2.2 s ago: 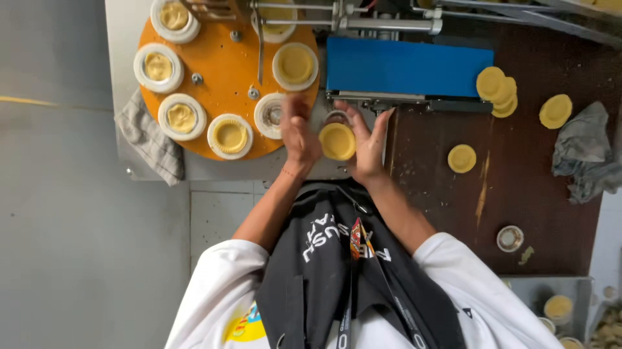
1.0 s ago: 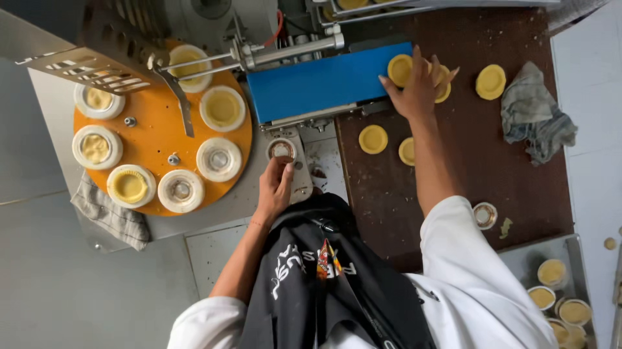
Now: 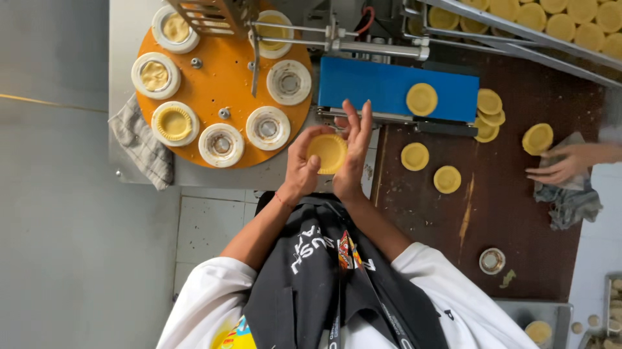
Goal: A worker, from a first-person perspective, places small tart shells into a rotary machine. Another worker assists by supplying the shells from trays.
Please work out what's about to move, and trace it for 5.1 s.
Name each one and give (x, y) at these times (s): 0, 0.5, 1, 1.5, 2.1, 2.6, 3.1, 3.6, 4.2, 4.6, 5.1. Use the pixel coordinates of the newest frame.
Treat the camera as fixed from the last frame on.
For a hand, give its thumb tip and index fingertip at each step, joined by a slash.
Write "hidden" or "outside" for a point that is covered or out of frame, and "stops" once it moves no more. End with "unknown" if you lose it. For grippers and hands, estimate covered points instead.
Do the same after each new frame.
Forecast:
yellow tart shell: (327, 153) (329, 156) (341, 157) (351, 152) (348, 160) (455, 154) (457, 144) stops
yellow tart shell: hidden hidden (280, 32) (280, 32) (280, 32) (280, 32) (280, 32) (329, 144) (319, 160) (317, 140) (315, 148)
left hand: (318, 156)/(332, 126) (288, 155)/(294, 115) (301, 111)/(307, 94) (313, 115)/(333, 111) (327, 127)/(331, 114) (334, 146)/(336, 148) (343, 161)/(337, 159) (320, 134)/(325, 117) (310, 148)/(332, 134) (279, 121)/(286, 102) (268, 112)/(271, 94)
right hand: (355, 160)/(372, 105) (372, 137)/(343, 114) (392, 144)/(352, 123) (407, 138)/(359, 109) (388, 139)/(350, 133) (454, 141)/(485, 137) (391, 106)/(441, 79) (317, 168)/(337, 119) (353, 123)/(355, 91) (356, 119)/(331, 100) (365, 129)/(324, 111)

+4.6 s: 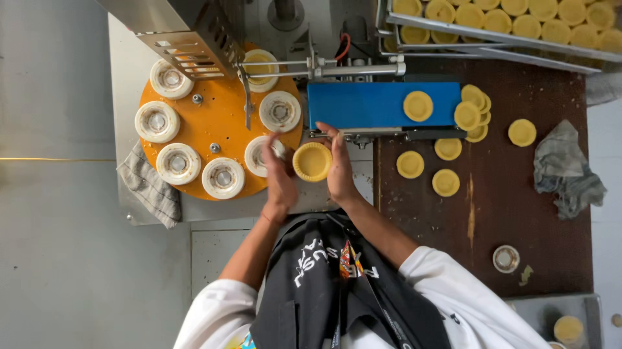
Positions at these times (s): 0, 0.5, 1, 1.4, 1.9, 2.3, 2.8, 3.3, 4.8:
yellow tart shell: (312, 162) (310, 170) (318, 178) (320, 169) (320, 175) (389, 194) (410, 194) stops
yellow tart shell: hidden hidden hidden hidden hidden (287, 109) (287, 109) (340, 147) (320, 165)
left hand: (274, 150)/(279, 131) (262, 143)/(263, 126) (279, 160)/(331, 159) (294, 192)/(303, 146) (281, 145)/(294, 140) (297, 169)/(305, 172) (318, 174)/(315, 179) (311, 169)/(310, 149) (289, 148)/(301, 134)
right hand: (345, 138)/(320, 123) (355, 146)/(315, 134) (365, 142)/(332, 120) (354, 146)/(328, 137) (356, 147)/(317, 152) (394, 181)/(398, 173) (389, 123)/(430, 98) (326, 166)/(350, 130) (370, 138)/(322, 124)

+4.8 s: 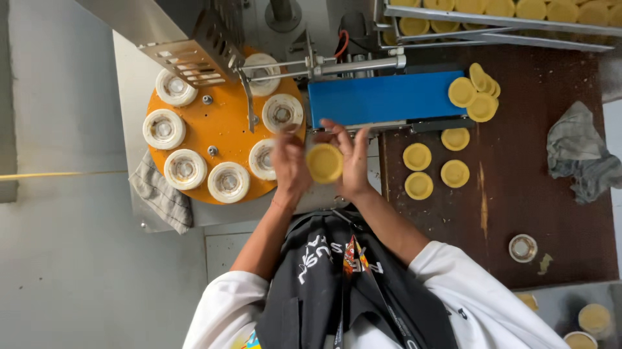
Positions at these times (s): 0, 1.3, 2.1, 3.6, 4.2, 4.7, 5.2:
yellow tart shell: (324, 163) (330, 176) (344, 181) (457, 204) stops
stack of dough-filled tart tins: hidden hidden hidden hidden outside outside (573, 331)
left hand: (290, 148)/(303, 133) (327, 154)/(336, 156) (303, 141)/(314, 131) (401, 288)/(398, 281) (437, 335)/(433, 319) (438, 337)/(432, 321) (431, 334)/(427, 315)
right hand: (372, 133)/(323, 122) (373, 135)/(325, 131) (371, 156)/(341, 160) (498, 343)/outside (571, 344)/outside (590, 348)/outside (553, 340)/(582, 322)

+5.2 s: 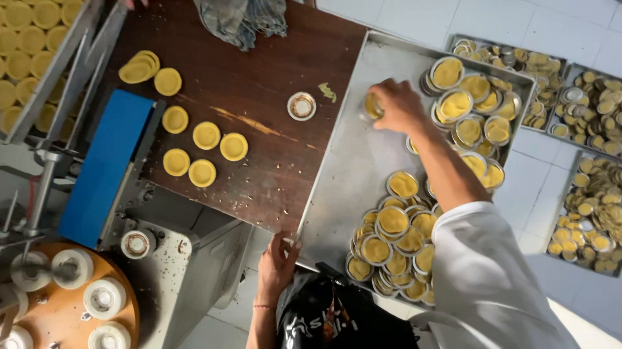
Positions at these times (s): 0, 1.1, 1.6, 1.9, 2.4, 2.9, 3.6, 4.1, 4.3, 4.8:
stack of dough-filled tart tins: (375, 105) (81, 344) outside outside outside outside outside outside outside (66, 347)
left hand: (298, 246)/(290, 235) (127, 325)/(129, 301) outside outside outside outside outside outside outside outside/(68, 330)
right hand: (378, 126)/(370, 93) (135, 328)/(122, 288) outside outside outside outside outside/(43, 336) outside/(29, 337) (67, 346)/(50, 325) (99, 346)/(88, 312)

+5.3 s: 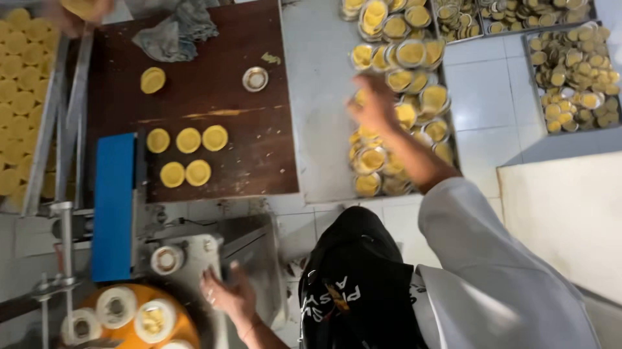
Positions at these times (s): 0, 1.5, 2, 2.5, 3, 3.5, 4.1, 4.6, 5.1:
stack of dough-filled tart tins: hidden (324, 68) (304, 130) (321, 177) (274, 239) (260, 302) (218, 319) (193, 286) hidden
dough-filled tart tin: hidden hidden hidden hidden (246, 264) outside stops
metal tart tin: hidden hidden hidden hidden (246, 304) outside hidden hidden outside
left hand: (235, 266)/(209, 267) (371, 184)/(350, 167) (321, 221)/(304, 213) (332, 192)/(296, 181) (251, 304)/(233, 308) outside (216, 332)/(194, 345) (213, 334)/outside outside
right hand: (350, 100)/(354, 79) (317, 75)/(314, 57) (311, 145)/(292, 131) (315, 172)/(301, 163) (268, 231)/(256, 235) (251, 300)/(238, 303) (224, 330)/(206, 326) (189, 298)/(182, 285) (196, 293)/(175, 288)

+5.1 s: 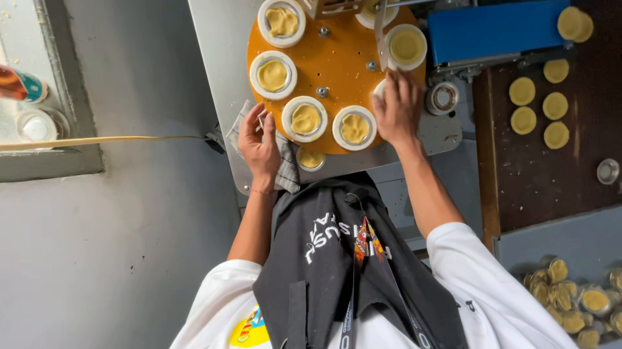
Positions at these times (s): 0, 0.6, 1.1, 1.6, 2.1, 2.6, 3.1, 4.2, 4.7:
dough-filled tart tin: (310, 157) (303, 162) (323, 172) (389, 103) (402, 93) (403, 95) hidden hidden hidden
metal tart tin: (262, 122) (271, 169) (267, 166) (267, 165) (271, 158) (284, 153) hidden hidden hidden
left hand: (270, 117)/(262, 106) (271, 161)/(263, 157) (263, 161)/(257, 157) (263, 159)/(254, 156) (267, 153)/(257, 152) (279, 150)/(266, 150) (399, 113)/(408, 99) (512, 77)/(502, 54) (491, 64)/(486, 41)
right hand: (374, 96)/(387, 73) (296, 184)/(291, 162) (321, 182)/(314, 167) (375, 122)/(375, 111) (384, 120)/(392, 96) (401, 119)/(407, 106) (471, 87)/(482, 79) (497, 126)/(513, 72) (575, 74)/(511, 56)

